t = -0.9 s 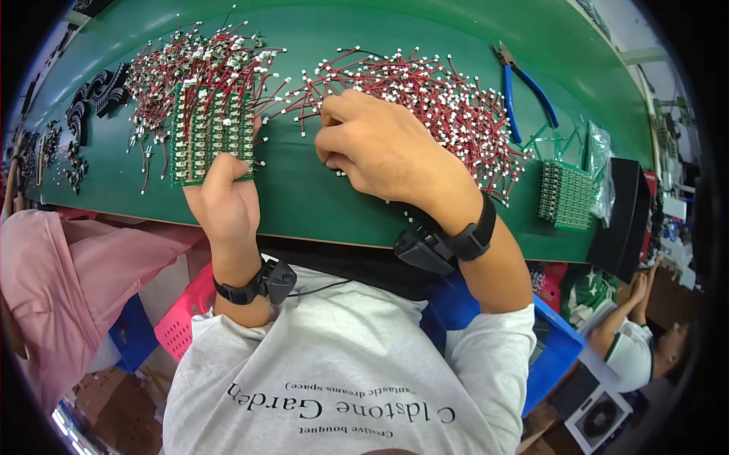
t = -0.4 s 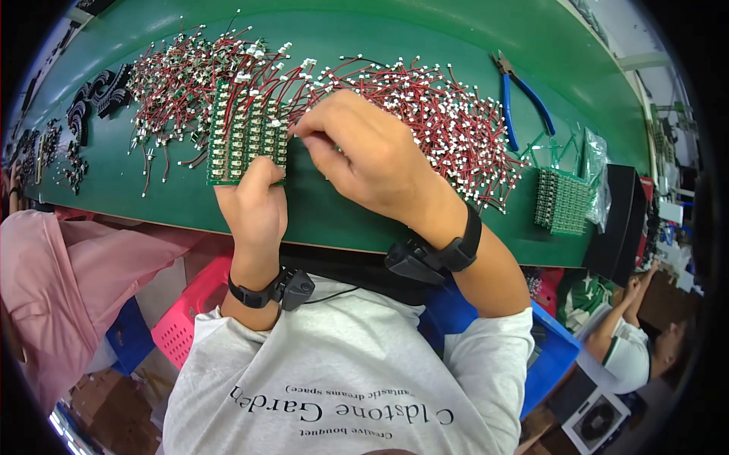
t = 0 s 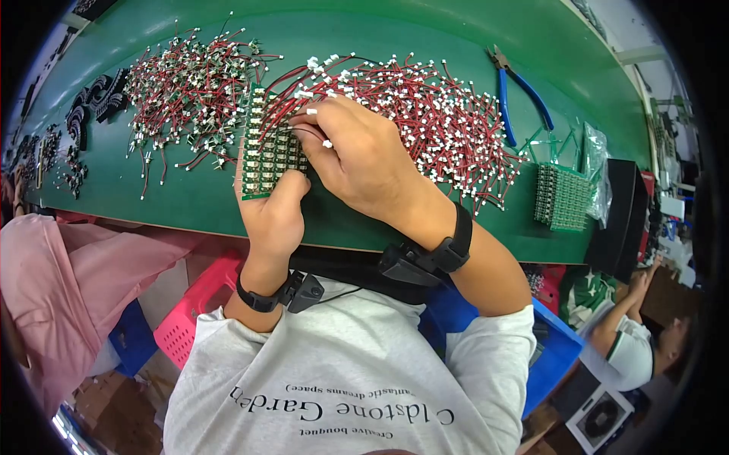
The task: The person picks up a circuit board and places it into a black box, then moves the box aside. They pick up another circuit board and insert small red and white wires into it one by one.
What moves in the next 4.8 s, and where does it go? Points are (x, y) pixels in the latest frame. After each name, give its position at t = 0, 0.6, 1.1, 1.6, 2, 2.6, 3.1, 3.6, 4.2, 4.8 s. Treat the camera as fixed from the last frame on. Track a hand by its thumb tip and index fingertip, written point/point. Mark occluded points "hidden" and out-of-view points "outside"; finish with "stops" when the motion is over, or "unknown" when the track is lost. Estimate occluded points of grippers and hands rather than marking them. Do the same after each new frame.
green circuit board panel: (273, 146) (280, 142) (271, 139) (274, 143) (281, 147) (285, 147) (209, 145) (232, 147) (262, 137) (276, 140)
red wire with white connector: (310, 130) (313, 134) (303, 137) (303, 141) (307, 141) (315, 145) hidden hidden hidden hidden
red wire with white connector: hidden hidden hidden hidden hidden hidden (315, 167) (309, 119) (295, 138) (317, 143)
left hand: (298, 170)/(279, 125) (303, 169)/(269, 112) (302, 174)/(296, 138) (305, 173)/(304, 147) (299, 178)/(293, 133) (305, 183)/(299, 131) (232, 171)/(207, 118) (253, 173)/(232, 117) (289, 171)/(278, 133) (296, 168)/(293, 122)
right hand: (302, 136)/(303, 121) (307, 137)/(306, 126) (307, 138)/(306, 130) (309, 143)/(305, 131) (321, 140)/(309, 127) (317, 139)/(304, 132) (328, 166)/(320, 158) (309, 122)/(314, 112) (299, 143)/(299, 133) (302, 145)/(299, 132)

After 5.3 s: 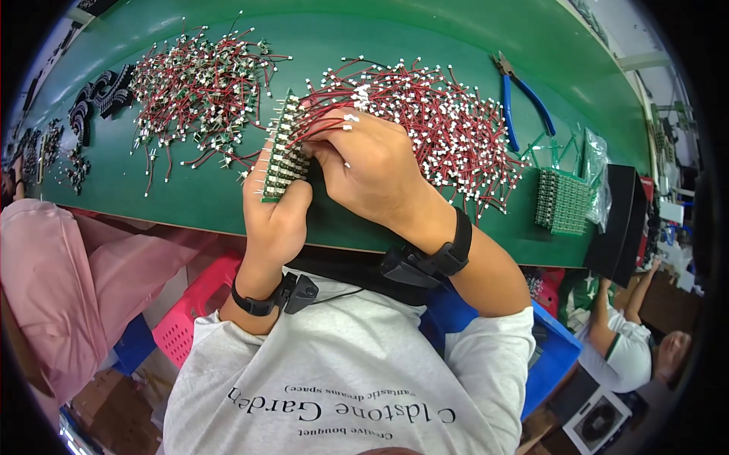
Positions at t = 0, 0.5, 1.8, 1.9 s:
green circuit board panel: (287, 148) (226, 149) (232, 147) (233, 145)
small bunch of red wires: hidden (371, 82) (380, 60) (380, 61)
left hand: (301, 184)/(296, 126) (240, 175)/(223, 117) (244, 174)/(224, 114) (246, 173)/(227, 113)
right hand: (312, 145)/(308, 133) (367, 88)/(364, 69) (380, 65)/(363, 47) (381, 69)/(362, 49)

